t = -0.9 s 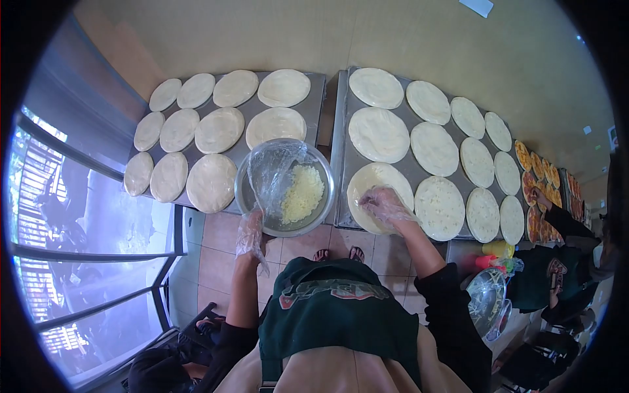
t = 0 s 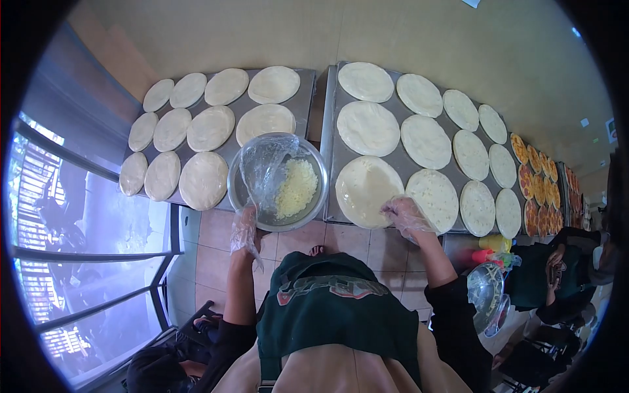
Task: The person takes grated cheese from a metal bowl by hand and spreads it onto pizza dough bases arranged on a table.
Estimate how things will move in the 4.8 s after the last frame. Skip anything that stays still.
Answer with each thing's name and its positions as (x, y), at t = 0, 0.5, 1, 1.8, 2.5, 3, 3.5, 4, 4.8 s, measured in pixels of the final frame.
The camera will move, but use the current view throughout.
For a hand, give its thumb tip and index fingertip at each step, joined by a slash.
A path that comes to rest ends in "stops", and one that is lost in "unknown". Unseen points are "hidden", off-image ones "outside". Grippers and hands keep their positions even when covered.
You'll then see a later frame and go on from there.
metal bowl of grated cheese: (278, 182) (294, 184) (298, 187) (289, 194) (283, 193) (282, 194) (283, 196) (304, 200) (323, 196)
left hand: (255, 206)/(262, 204) (270, 209)/(275, 205) (277, 213)/(279, 209) (268, 221)/(274, 220) (280, 232)/(269, 220) (272, 227)/(271, 221) (263, 222)/(271, 225) (280, 227)/(285, 227) (301, 220)/(302, 220)
right hand: (390, 214)/(385, 210) (404, 203)/(403, 198) (405, 179)/(402, 175) (396, 168)/(394, 166) (363, 163)/(357, 161) (351, 172)/(345, 168) (341, 180)/(341, 181) (318, 231)/(318, 227) (340, 205)/(330, 207)

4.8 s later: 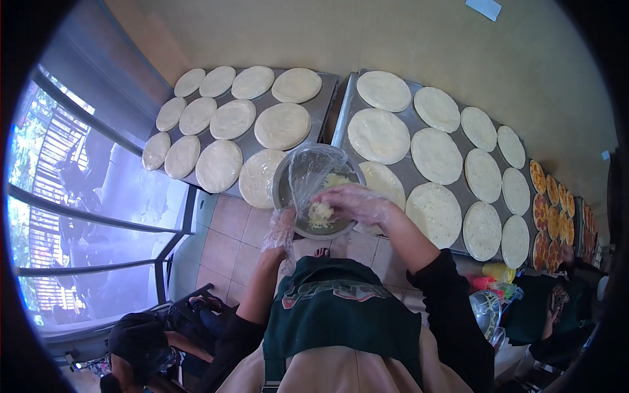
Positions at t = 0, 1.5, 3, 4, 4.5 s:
metal bowl of grated cheese: (318, 192) (279, 183) (278, 175) (282, 166) (302, 173)
left hand: (292, 211)/(295, 211) (258, 205)/(266, 205) (255, 196)/(264, 196) (256, 183)/(265, 185) (273, 188)/(280, 192)
right hand: (326, 199)/(318, 201) (366, 200)/(363, 196) (392, 186)/(390, 182) (389, 212)/(388, 208) (319, 191)/(315, 183)

